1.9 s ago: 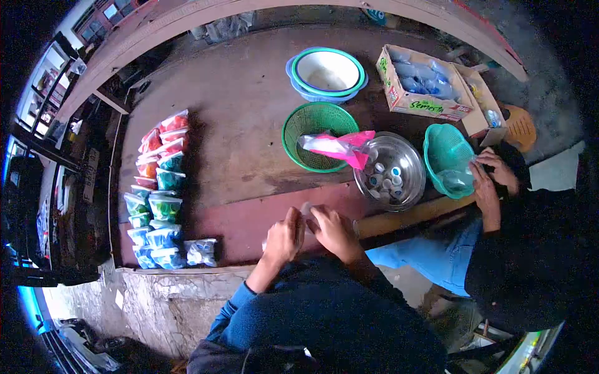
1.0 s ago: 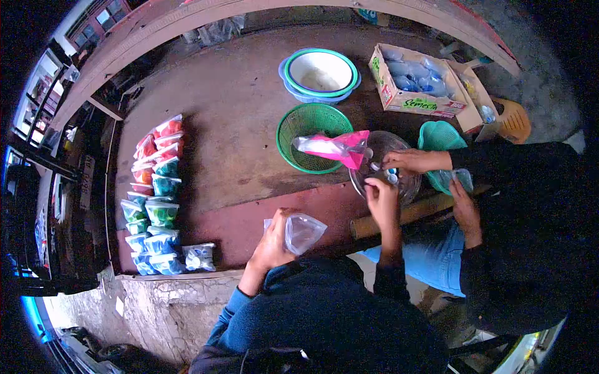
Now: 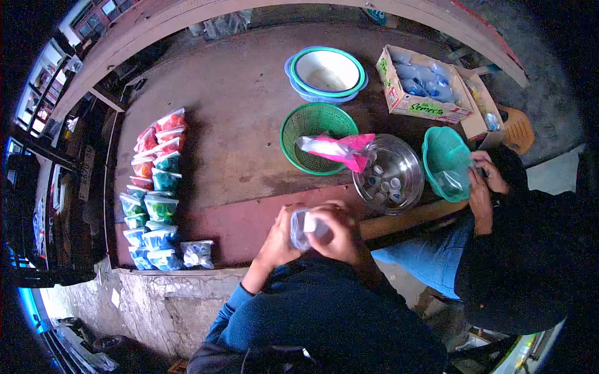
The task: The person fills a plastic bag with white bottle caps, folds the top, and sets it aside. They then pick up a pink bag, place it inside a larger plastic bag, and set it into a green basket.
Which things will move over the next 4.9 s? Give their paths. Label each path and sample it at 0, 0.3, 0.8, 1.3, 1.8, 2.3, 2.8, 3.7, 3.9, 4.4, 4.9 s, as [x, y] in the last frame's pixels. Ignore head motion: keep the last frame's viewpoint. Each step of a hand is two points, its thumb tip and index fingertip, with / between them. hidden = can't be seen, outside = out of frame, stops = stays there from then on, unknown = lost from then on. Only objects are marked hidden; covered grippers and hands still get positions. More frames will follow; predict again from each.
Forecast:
clear plastic bag: [301, 230] [306, 229] [309, 228] [307, 226] [307, 227] [304, 225] [289, 197] [302, 209] [304, 207] [306, 211] [310, 217]
white bottle cap: hidden hidden [386, 189] [369, 188] hidden hidden hidden hidden hidden hidden hidden
white bottle cap with blue label: hidden hidden hidden hidden hidden hidden hidden [379, 181] [347, 190] hidden hidden
left hand: [308, 239]/[300, 207] [309, 239]/[303, 207] [305, 242]/[300, 209] [302, 240]/[299, 208] [309, 243]/[301, 207] [304, 237]/[296, 207] [267, 196]/[263, 180] [281, 212]/[293, 201] [287, 215]/[292, 196] [298, 228]/[305, 200] [296, 222]/[301, 212]
right hand: [310, 235]/[312, 216] [309, 234]/[310, 220] [386, 191]/[389, 186] [373, 190]/[378, 186] [306, 235]/[309, 221] [327, 220]/[327, 211] [372, 183]/[373, 175] [378, 187]/[381, 181] [357, 195]/[356, 191] [313, 218]/[312, 209] [380, 185]/[380, 178]

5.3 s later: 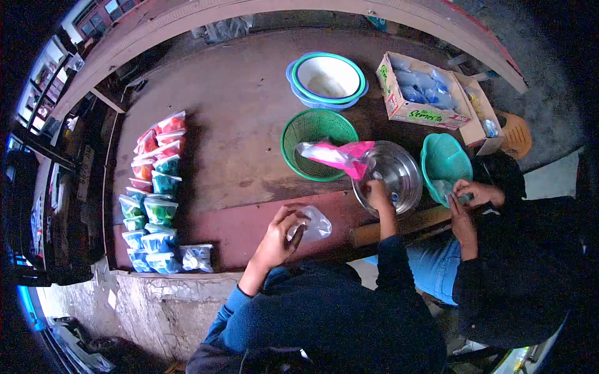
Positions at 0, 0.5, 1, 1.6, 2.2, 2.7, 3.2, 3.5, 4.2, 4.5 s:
left hand: [300, 229]/[307, 220] [300, 227]/[305, 208] [298, 234]/[309, 209] [302, 231]/[308, 207] [306, 231]/[308, 203] [310, 247]/[312, 208] [309, 241]/[306, 206] stops
right hand: [367, 190]/[367, 185] [330, 229]/[332, 223] [317, 230]/[315, 223] [375, 192]/[375, 186] [321, 226]/[324, 221] [318, 228]/[322, 220] [374, 194]/[376, 188] [384, 200]/[386, 192] [320, 226]/[322, 221] [310, 232]/[309, 227]

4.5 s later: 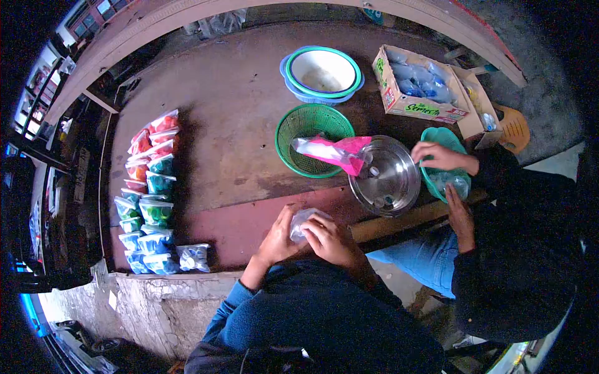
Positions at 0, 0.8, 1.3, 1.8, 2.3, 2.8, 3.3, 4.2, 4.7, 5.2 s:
right hand: [306, 231]/[305, 227] [379, 200]/[382, 192] [328, 220]/[329, 214] [333, 212]/[333, 209] [362, 179]/[361, 169] [366, 177]/[364, 169] [360, 184]/[364, 178] [363, 181]/[365, 175] [374, 181]/[374, 178] [307, 227]/[311, 221]

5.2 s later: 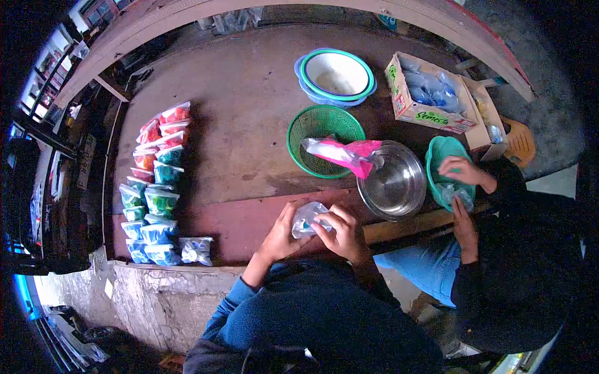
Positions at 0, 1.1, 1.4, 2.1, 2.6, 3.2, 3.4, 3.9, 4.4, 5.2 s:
clear plastic bag: [308, 220] [312, 219] [311, 220] [312, 220] [311, 219] [306, 221] [306, 225] [298, 246] [259, 270] [266, 273]
white bottle cap: hidden [374, 181] [326, 215] hidden hidden hidden hidden hidden hidden hidden
left hand: [310, 235]/[305, 203] [309, 233]/[304, 202] [310, 234]/[306, 202] [307, 236]/[303, 203] [308, 232]/[302, 202] [307, 236]/[303, 205] [308, 241]/[301, 207] [296, 273]/[300, 249] [263, 284]/[264, 269] [226, 289]/[227, 281]
right hand: [316, 225]/[320, 219] [378, 180]/[383, 177] [333, 216]/[337, 208] [366, 195]/[370, 192] [375, 180]/[377, 179] [314, 226]/[318, 220] [315, 227]/[318, 216] [313, 215]/[313, 206] [273, 246]/[281, 240] [294, 303]/[295, 299]

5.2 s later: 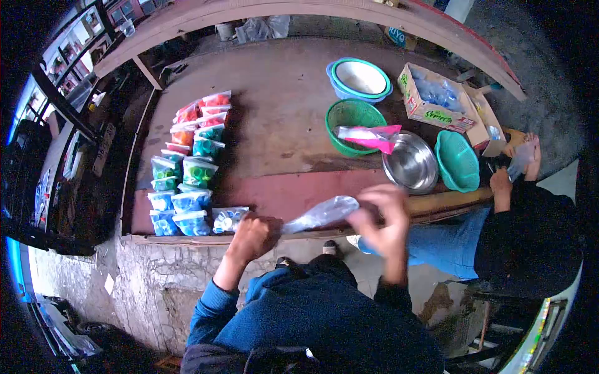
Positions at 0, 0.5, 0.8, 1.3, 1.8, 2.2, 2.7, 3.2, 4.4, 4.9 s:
clear plastic bag: [318, 216] [359, 223] [368, 209] [366, 210] [363, 203] [368, 188] [373, 162] [366, 153] [337, 155] [338, 151]
round green mesh basket: [357, 127] [357, 127] [357, 127] [357, 127] [357, 127] [357, 127] [357, 127] [357, 127] [309, 91] [303, 84]
left hand: [276, 235]/[277, 227] [326, 247]/[318, 229] [325, 239]/[322, 229] [338, 240]/[330, 227] [343, 229]/[332, 220] [352, 225]/[342, 209] [356, 199]/[351, 190] [348, 176]/[346, 176] [317, 162]/[317, 158] [320, 160]/[319, 157]
right hand: [362, 212]/[368, 198] [388, 196]/[393, 190] [405, 198]/[407, 158] [399, 197]/[393, 166] [428, 177]/[437, 147] [409, 169]/[411, 163] [417, 141]/[417, 121] [391, 134]/[391, 120] [318, 109]/[316, 114] [320, 109]/[328, 112]

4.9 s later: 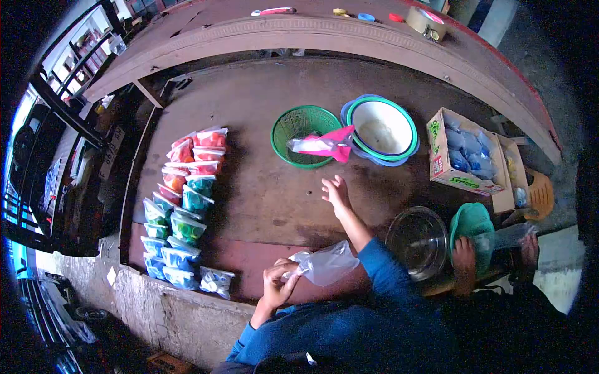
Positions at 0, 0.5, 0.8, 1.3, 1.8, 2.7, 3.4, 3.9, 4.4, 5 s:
clear plastic bag: [324, 264] [327, 265] [328, 264] [334, 265] [333, 262] [333, 254] [331, 237] [323, 287] [318, 313] [319, 323]
pink plastic bag pack: [325, 145] [325, 140] [330, 136] [403, 134] [388, 134] [511, 45] [499, 74] stops
round green mesh basket: [307, 137] [306, 136] [310, 126] [384, 124] stops
left hand: [300, 274]/[299, 270] [301, 268]/[301, 265] [302, 267]/[302, 264] [307, 268]/[308, 265] [306, 266]/[306, 263] [306, 258]/[307, 257] [305, 241]/[308, 244] [304, 284]/[293, 266] [294, 321]/[289, 313] [293, 328]/[292, 320]
right hand: [323, 175]/[335, 173] [324, 145]/[332, 146] [340, 147]/[344, 142] [407, 140]/[410, 139] [396, 143]/[401, 132] unknown

